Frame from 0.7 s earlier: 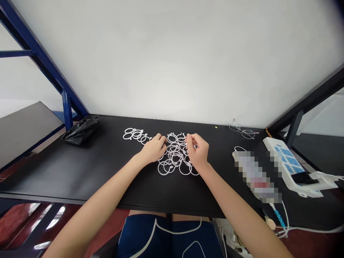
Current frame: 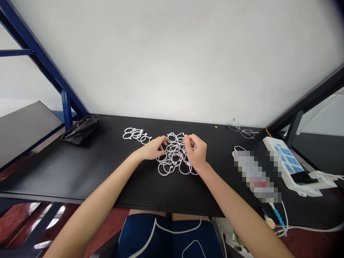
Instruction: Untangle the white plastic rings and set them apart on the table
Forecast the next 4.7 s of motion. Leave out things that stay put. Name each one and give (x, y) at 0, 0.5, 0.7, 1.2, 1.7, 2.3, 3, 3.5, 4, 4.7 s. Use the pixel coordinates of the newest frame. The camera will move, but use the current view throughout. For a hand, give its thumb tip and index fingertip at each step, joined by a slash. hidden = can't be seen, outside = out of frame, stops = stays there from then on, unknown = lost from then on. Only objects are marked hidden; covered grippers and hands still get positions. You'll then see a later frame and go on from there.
white plastic ring: (162, 151) (163, 149) (163, 148) (165, 143) (166, 142) (167, 142) (166, 142) (167, 142) (169, 142) (170, 142)
left hand: (163, 152)/(169, 143) (163, 150)/(169, 142) (163, 149)/(169, 140) (166, 145)/(169, 137) (173, 144)/(171, 137) (172, 145)/(173, 140) (170, 143)/(172, 138) (173, 143)/(171, 138) stops
right hand: (186, 137)/(184, 145) (186, 137)/(184, 145) (186, 137)/(184, 145) (185, 137)/(184, 146) (184, 138)/(183, 146) (183, 139)/(182, 147) (183, 139)/(183, 148) (182, 139)/(182, 148) (174, 146)/(173, 143) (173, 146)/(174, 143)

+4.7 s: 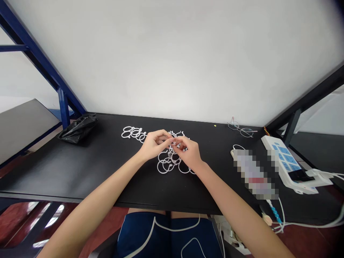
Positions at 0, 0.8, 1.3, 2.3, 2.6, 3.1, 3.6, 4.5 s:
left hand: (174, 140)/(172, 141) (170, 144)/(176, 134) (178, 147)/(178, 139) (174, 137)/(172, 139) (172, 139)/(168, 146) (169, 135)/(172, 144) (169, 136)/(171, 144) (172, 137)/(171, 144)
right hand: (172, 145)/(173, 142) (175, 142)/(178, 144) (179, 139)/(179, 142) (170, 147)/(171, 150) (171, 147)/(172, 151) (174, 144)/(177, 152) stops

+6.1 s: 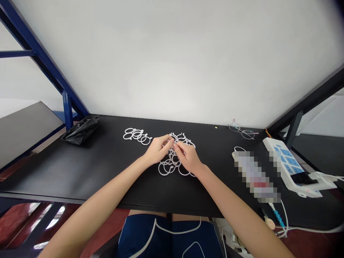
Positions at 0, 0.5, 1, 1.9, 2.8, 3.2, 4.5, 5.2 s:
white plastic ring: (172, 141) (172, 141) (161, 134) hidden (149, 144) stops
left hand: (174, 140)/(172, 146) (174, 140)/(177, 145) (166, 133)/(161, 141) (158, 139)/(158, 141) (169, 146)/(170, 148) (170, 146)/(171, 149) (170, 147)/(172, 148) (171, 147)/(173, 145)
right hand: (175, 146)/(179, 154) (176, 145)/(179, 153) (179, 141)/(182, 150) (181, 140)/(181, 137) (189, 141)/(187, 137) (190, 142)/(187, 138) (192, 141)/(187, 138) (192, 137)/(187, 136)

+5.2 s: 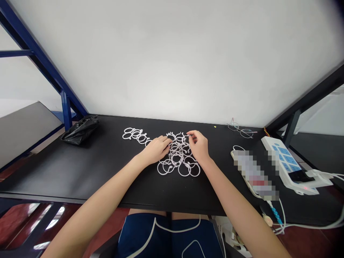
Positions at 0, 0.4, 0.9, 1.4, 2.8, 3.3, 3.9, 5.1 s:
right hand: (191, 136)/(186, 135) (190, 137)/(186, 136) (184, 140)/(184, 140) (184, 141)/(184, 140) (187, 145)/(182, 139) (187, 145)/(182, 140) (189, 142)/(184, 137) (184, 136)/(185, 137)

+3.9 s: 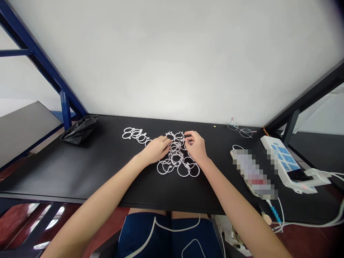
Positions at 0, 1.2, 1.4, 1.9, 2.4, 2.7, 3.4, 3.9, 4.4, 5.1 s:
white plastic ring: (185, 140) (182, 138) (181, 139) (179, 142) (177, 140) stops
left hand: (170, 146)/(172, 145) (170, 146)/(172, 145) (170, 146)/(172, 145) (177, 150)/(178, 141) (173, 143)/(174, 142) (172, 141)/(173, 141) (170, 141)/(173, 143) (171, 141)/(173, 143) (171, 142)/(174, 144) (177, 147)/(177, 139)
right hand: (188, 142)/(184, 136) (183, 135)/(185, 137) (183, 135)/(184, 137) (182, 139)/(181, 140) (180, 137)/(179, 141) (174, 142)/(173, 145) (175, 143)/(171, 142) (173, 144)/(174, 139) (174, 144)/(172, 141) (178, 140)/(179, 142)

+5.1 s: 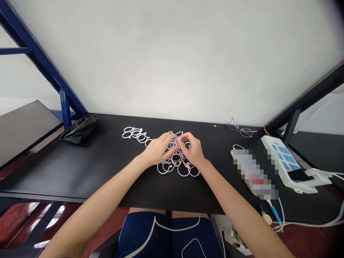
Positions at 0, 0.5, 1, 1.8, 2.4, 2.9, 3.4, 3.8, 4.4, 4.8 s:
white plastic ring: (175, 140) (174, 141) (174, 142) (174, 141) (156, 137) hidden hidden hidden (148, 140) (148, 140)
left hand: (177, 147)/(178, 139) (176, 145)/(176, 139) (176, 142)/(174, 143) (177, 142)/(177, 146) (160, 138)/(157, 135) (154, 139)/(152, 140) (153, 139)/(152, 139) (155, 139)/(153, 138) (169, 145)/(170, 143) (169, 145)/(170, 144)
right hand: (178, 140)/(180, 141) (178, 140)/(179, 142) (179, 141)/(183, 149) stops

